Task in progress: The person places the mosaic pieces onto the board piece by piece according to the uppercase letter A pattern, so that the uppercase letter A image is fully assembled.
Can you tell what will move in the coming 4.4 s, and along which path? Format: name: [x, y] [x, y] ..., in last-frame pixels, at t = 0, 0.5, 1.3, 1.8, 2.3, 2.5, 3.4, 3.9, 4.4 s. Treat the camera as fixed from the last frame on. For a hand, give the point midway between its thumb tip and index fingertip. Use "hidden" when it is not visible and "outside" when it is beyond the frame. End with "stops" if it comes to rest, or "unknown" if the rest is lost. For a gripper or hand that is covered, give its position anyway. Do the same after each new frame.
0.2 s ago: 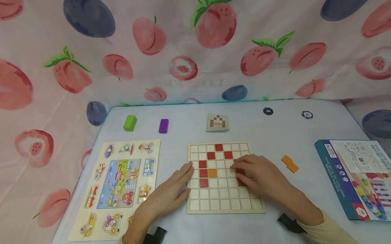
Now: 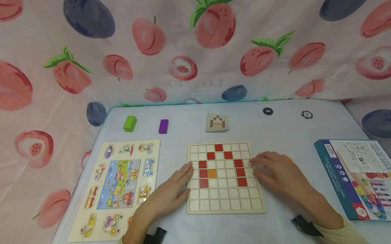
orange square mosaic tile: [287, 159] [286, 160] [271, 164] [238, 169] [222, 174] stops
orange square mosaic tile: [295, 167] [295, 167] [295, 167] [295, 167] [295, 167] [295, 167] [295, 167] [295, 167] [263, 170]
right hand: [252, 167] [287, 163] [271, 165] [240, 170] [224, 175] [224, 176] [282, 167] [293, 170] [265, 169]

